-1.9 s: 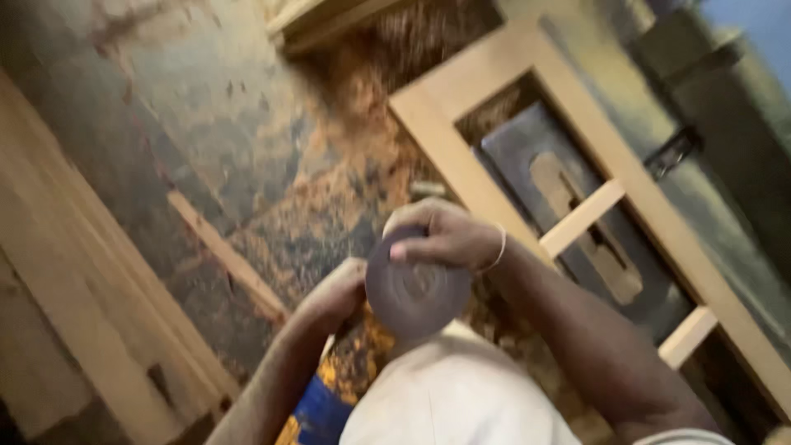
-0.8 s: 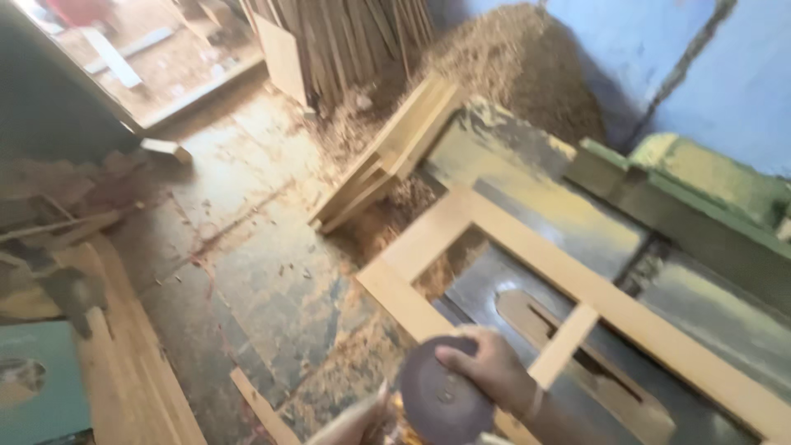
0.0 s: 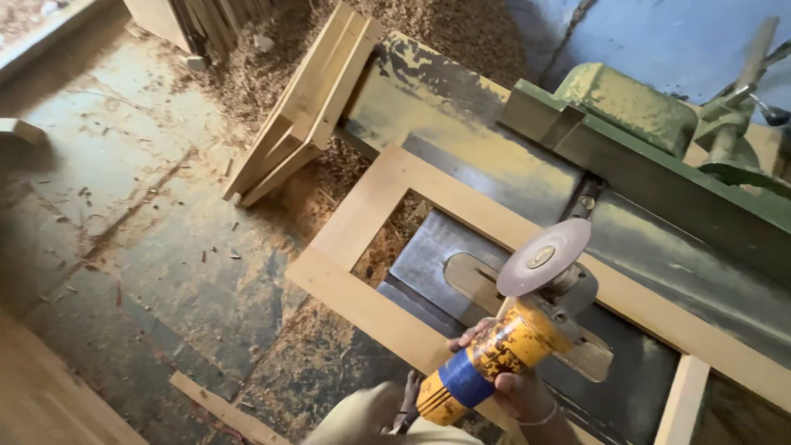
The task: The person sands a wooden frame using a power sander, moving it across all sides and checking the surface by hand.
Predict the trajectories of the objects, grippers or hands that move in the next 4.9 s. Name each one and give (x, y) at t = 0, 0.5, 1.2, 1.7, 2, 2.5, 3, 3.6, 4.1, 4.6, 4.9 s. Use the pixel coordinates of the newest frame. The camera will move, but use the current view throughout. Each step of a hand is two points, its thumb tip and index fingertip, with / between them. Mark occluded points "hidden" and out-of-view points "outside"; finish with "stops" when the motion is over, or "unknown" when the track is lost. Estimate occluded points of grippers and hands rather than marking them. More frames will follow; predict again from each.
yellow angle grinder with sanding disc: (513, 337) (502, 331) (491, 332) (535, 230) (459, 272) (346, 299) (384, 240) (311, 338) outside outside (332, 350)
left hand: (405, 434)/(394, 408) outside (412, 400)/(413, 386) (469, 315)/(431, 287) (428, 300)/(423, 301) (358, 307)/(363, 309) (393, 225)/(399, 238) (310, 337)/(320, 346) outside outside (321, 353)/(335, 372)
right hand: (500, 383)/(480, 328) (477, 363)/(472, 321) (465, 389)/(461, 318) (482, 257)/(508, 227) (432, 311)/(458, 278) (338, 339)/(367, 284) (379, 255)/(403, 233) (304, 364)/(335, 319) outside/(461, 435) outside (333, 387)/(361, 359)

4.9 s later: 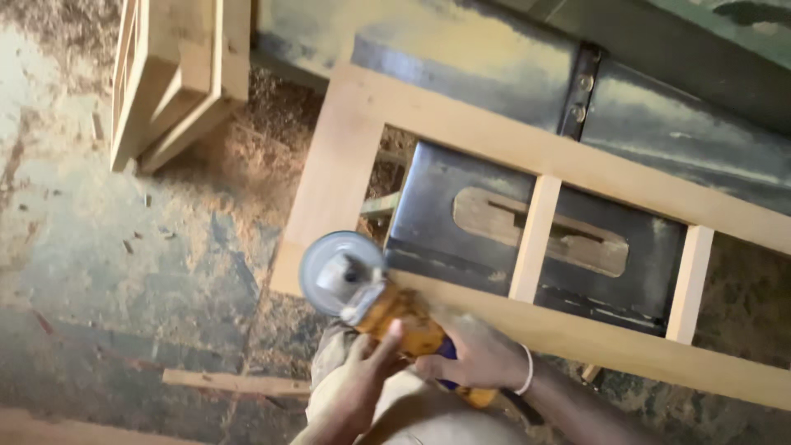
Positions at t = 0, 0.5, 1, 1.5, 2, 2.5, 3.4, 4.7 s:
yellow angle grinder with sanding disc: (395, 315) (404, 151) (494, 175) (600, 214) (685, 259) (543, 189) (375, 242) (628, 386)
left hand: (390, 328)/(402, 326) (407, 144)/(424, 148) (508, 166)/(517, 175) (623, 209)/(620, 215) (717, 255)/(669, 248) (569, 189)/(554, 188) (384, 238)/(384, 233) (632, 404)/(590, 393)
right hand: (421, 362)/(425, 310) (412, 190)/(420, 154) (501, 207)/(510, 176) (607, 249)/(612, 221) (687, 289)/(676, 277) (546, 226)/(554, 201) (383, 279)/(394, 228) (627, 432)/(608, 407)

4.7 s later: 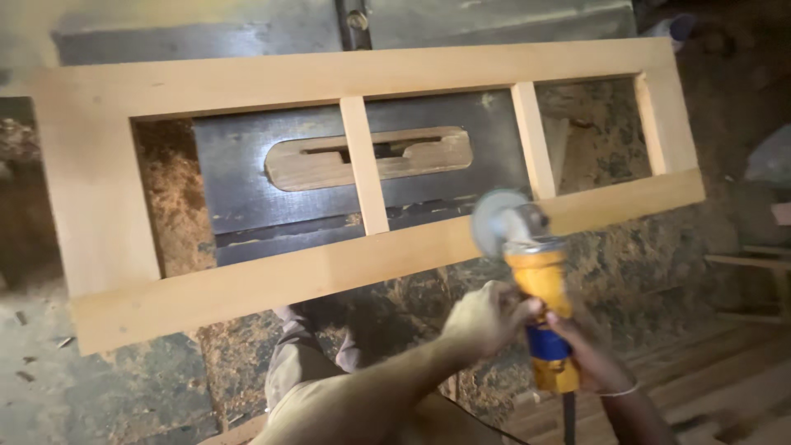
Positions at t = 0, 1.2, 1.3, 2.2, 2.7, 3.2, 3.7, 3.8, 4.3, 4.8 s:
yellow angle grinder with sanding disc: (539, 282) (268, 292) (246, 286) (322, 139) (421, 141) (458, 135) (418, 222) (429, 239) (517, 281) (582, 261)
left hand: (534, 300)/(506, 303) (275, 300)/(288, 280) (246, 290)/(265, 272) (331, 127)/(339, 127) (442, 139)/(431, 143) (479, 123)/(459, 130) (442, 217)/(431, 211) (449, 243)/(434, 237) (545, 288)/(520, 283) (607, 267)/(579, 261)
right hand: (553, 320)/(537, 304) (293, 327)/(292, 261) (271, 323)/(273, 254) (340, 172)/(348, 136) (442, 179)/(443, 146) (476, 161)/(471, 134) (440, 257)/(432, 202) (451, 278)/(442, 223) (539, 318)/(527, 269) (609, 297)/(592, 249)

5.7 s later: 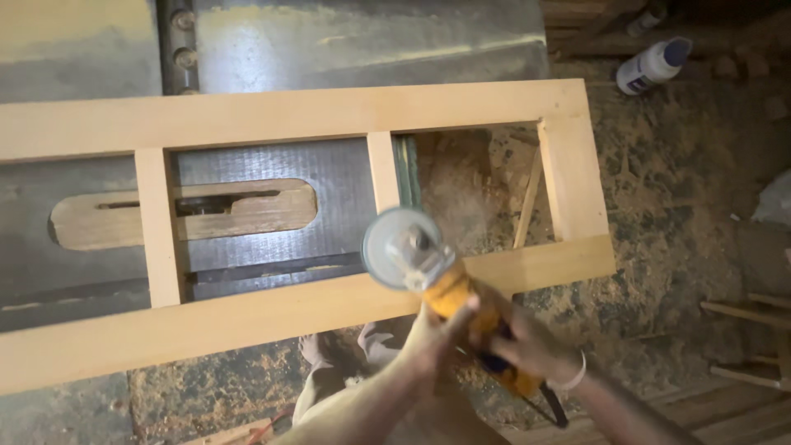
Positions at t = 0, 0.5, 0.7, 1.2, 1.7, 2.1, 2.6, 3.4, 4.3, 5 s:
yellow angle grinder with sanding disc: (455, 297) (541, 345) (589, 346) (615, 294) (589, 205) (580, 328) (551, 323) (557, 359) (347, 402) (25, 391)
left hand: (469, 299)/(454, 283) (565, 354)/(548, 339) (626, 359)/(602, 355) (641, 305)/(614, 293) (607, 209)/(588, 213) (601, 344)/(582, 331) (579, 334)/(566, 336) (593, 368)/(562, 350) (361, 414)/(357, 389) (9, 400)/(76, 359)
right hand: (471, 340)/(461, 278) (550, 393)/(550, 345) (597, 392)/(596, 349) (633, 327)/(614, 299) (589, 232)/(580, 218) (582, 359)/(571, 346) (542, 376)/(560, 347) (563, 416)/(573, 366) outside/(381, 388) outside/(82, 347)

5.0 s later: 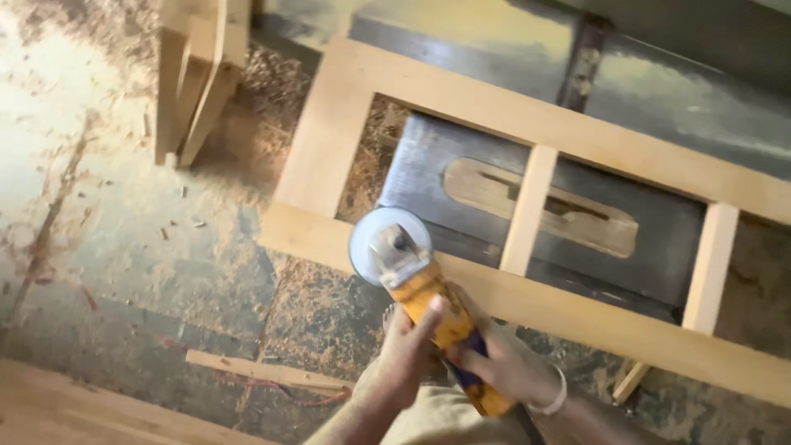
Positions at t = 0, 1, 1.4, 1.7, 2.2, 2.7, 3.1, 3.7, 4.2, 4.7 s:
yellow angle grinder with sanding disc: (426, 300) (516, 357) (657, 435) outside outside outside outside (733, 243) (603, 198) (439, 119)
left hand: (442, 304)/(445, 291) (534, 367)/(531, 354) outside/(666, 426) outside outside outside outside (761, 246)/(717, 245) (629, 196)/(605, 203) (452, 110)/(456, 112)
right hand: (450, 352)/(454, 285) (533, 411)/(545, 341) outside/(674, 434) outside outside outside outside (747, 281)/(737, 254) (608, 238)/(608, 210) (450, 162)/(456, 126)

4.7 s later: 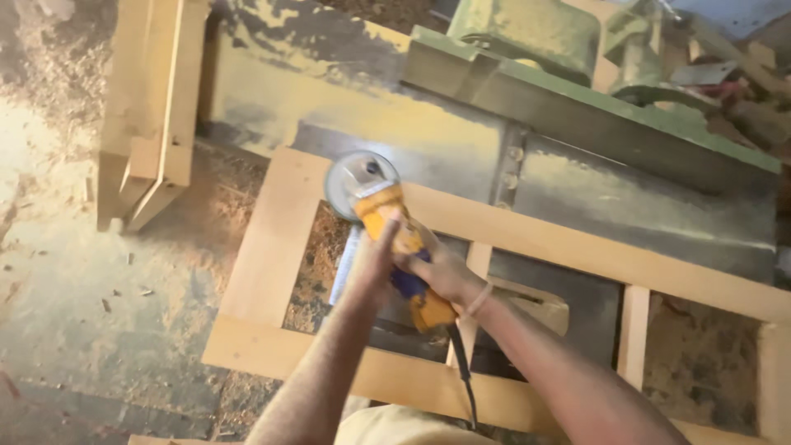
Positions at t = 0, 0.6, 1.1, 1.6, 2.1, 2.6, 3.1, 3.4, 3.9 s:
yellow angle grinder with sanding disc: (387, 220) (397, 240) (566, 309) (661, 348) (752, 385) outside outside (775, 425) outside
left hand: (396, 218)/(402, 212) (405, 236)/(409, 230) (593, 310)/(584, 304) (696, 353)/(673, 340) outside/(763, 380) outside outside outside/(745, 419) outside
right hand: (399, 259)/(404, 220) (412, 282)/(416, 241) (580, 352)/(576, 312) (679, 388)/(662, 352) (771, 438)/(754, 399) outside outside outside/(766, 433) outside

